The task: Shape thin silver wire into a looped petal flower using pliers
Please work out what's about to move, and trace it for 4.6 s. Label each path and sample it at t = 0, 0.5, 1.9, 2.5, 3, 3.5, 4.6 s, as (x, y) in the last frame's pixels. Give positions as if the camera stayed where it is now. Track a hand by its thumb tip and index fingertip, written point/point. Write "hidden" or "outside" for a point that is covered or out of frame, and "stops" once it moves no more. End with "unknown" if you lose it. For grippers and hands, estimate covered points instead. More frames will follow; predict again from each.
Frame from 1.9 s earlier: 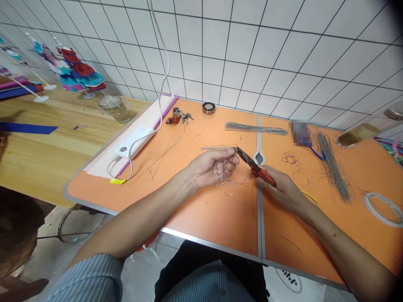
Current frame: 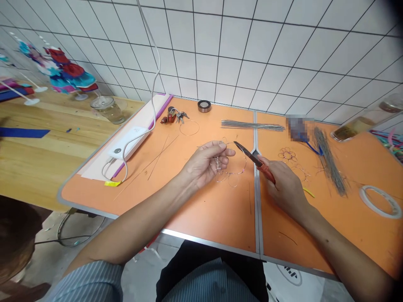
red-handled long-nose pliers: (258, 164) (273, 158) (267, 170) (262, 169) (260, 169) (263, 169) (245, 148)
silver wire ring with petal loops: (230, 166) (225, 163) (223, 168) (218, 168) (217, 169) (217, 173) (231, 187)
left hand: (227, 145)/(221, 149) (226, 144)/(218, 147) (226, 157)/(220, 161) (228, 158)/(219, 162) (223, 156)/(216, 160) (223, 158)/(215, 160) (247, 168)/(233, 170)
right hand: (264, 170)/(253, 159) (281, 167)/(268, 156) (286, 179)/(269, 158) (282, 175)/(265, 159) (274, 175)/(260, 160) (273, 172)/(264, 159) (240, 169)/(241, 161)

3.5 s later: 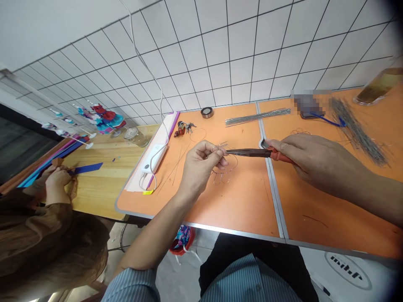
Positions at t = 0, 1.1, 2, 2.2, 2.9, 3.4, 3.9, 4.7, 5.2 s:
red-handled long-nose pliers: (269, 154) (242, 138) (239, 143) (241, 141) (244, 139) (268, 157) (276, 163) (275, 159) (274, 156)
silver wire ring with petal loops: (224, 166) (236, 175) (238, 180) (237, 178) (239, 177) (235, 171) (230, 165) (230, 165) (224, 165)
left hand: (225, 151)/(218, 154) (246, 154)/(235, 160) (247, 162)/(236, 164) (245, 161)/(237, 163) (248, 162)/(239, 164) (236, 154)/(228, 157) (225, 148)/(218, 153) (225, 149)/(219, 154) (225, 152)/(223, 156)
right hand: (279, 155)/(268, 145) (242, 157)/(242, 150) (245, 162)/(241, 157) (243, 160)/(242, 156) (243, 161)/(243, 153) (270, 164)/(274, 172) (281, 165)/(272, 166) (281, 161)/(274, 155) (285, 155)/(283, 142)

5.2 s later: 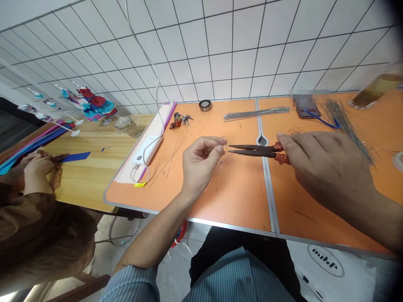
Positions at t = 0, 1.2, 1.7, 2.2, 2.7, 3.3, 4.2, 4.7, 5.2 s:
red-handled long-nose pliers: (272, 152) (273, 150) (273, 148) (274, 149) (273, 149) (272, 149) (269, 156) (276, 166) (281, 174)
left hand: (224, 145)/(221, 149) (226, 150)/(225, 156) (228, 149)/(223, 156) (226, 151)/(224, 157) (226, 151)/(225, 157) (227, 150)/(223, 156) (233, 152)/(227, 154) (224, 148)/(221, 151) (224, 142)/(224, 147)
right hand: (283, 152)/(282, 138) (292, 149)/(283, 140) (283, 148)/(282, 138) (284, 145)/(284, 150) (283, 145)/(283, 146) (281, 144)/(282, 146) (278, 157)/(269, 150) unknown

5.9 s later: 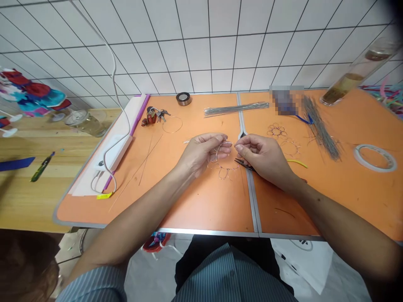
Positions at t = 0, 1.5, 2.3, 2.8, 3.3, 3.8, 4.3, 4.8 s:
silver wire ring with petal loops: (225, 160) (221, 164) (224, 166) (222, 167) (225, 169) (226, 163) (227, 157) (228, 151)
left hand: (225, 135)/(227, 139) (226, 140)/(228, 144) (228, 146)/(226, 149) (227, 148)/(225, 149) (231, 149)/(227, 151) (227, 144)/(229, 150) (225, 145)/(228, 148) (225, 142)/(226, 147)
right hand: (236, 147)/(236, 151) (232, 154)/(232, 157) (233, 155)/(232, 158) (229, 155)/(231, 158) (231, 157)/(234, 159) (233, 151)/(237, 154) (236, 147)/(242, 150) (240, 143)/(245, 146)

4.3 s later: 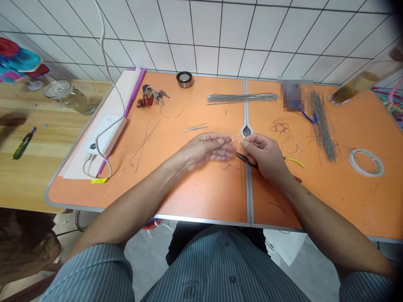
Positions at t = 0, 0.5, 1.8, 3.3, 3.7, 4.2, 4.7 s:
silver wire ring with petal loops: (229, 152) (231, 146) (222, 134) (211, 121) (212, 119) stops
left hand: (229, 140)/(231, 142) (229, 137)/(229, 141) (227, 119)/(227, 123) (205, 114)/(210, 110) (211, 104)/(215, 103) (212, 105)/(217, 103) (213, 103)/(217, 100)
right hand: (240, 143)/(245, 146) (245, 138)/(249, 142) (235, 125)/(240, 129) (234, 102)/(238, 108) (232, 103)/(236, 110) (230, 108)/(234, 115) (232, 106)/(236, 115)

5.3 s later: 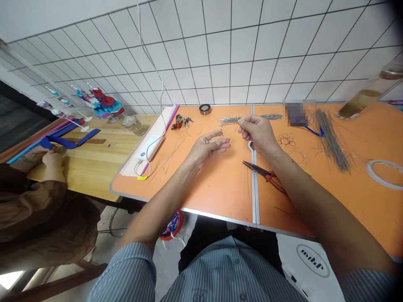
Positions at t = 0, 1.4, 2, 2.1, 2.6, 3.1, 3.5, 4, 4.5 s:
silver wire ring with petal loops: (218, 139) (218, 137) (220, 140) (222, 140) (222, 144) (224, 142) (227, 148) stops
left hand: (224, 141)/(222, 134) (215, 126)/(216, 128) (220, 124)/(217, 127) (221, 124)/(218, 128) (225, 123)/(220, 129) (233, 124)/(227, 128) (235, 131)/(229, 136) (233, 136)/(229, 138) (232, 133)/(228, 138)
right hand: (235, 120)/(242, 125) (235, 123)/(239, 127) (232, 129)/(234, 132) (230, 129)/(233, 133) (228, 133)/(232, 137) (230, 133)/(234, 137) (231, 137)/(234, 139) (229, 141)/(232, 141) (229, 137)/(231, 138)

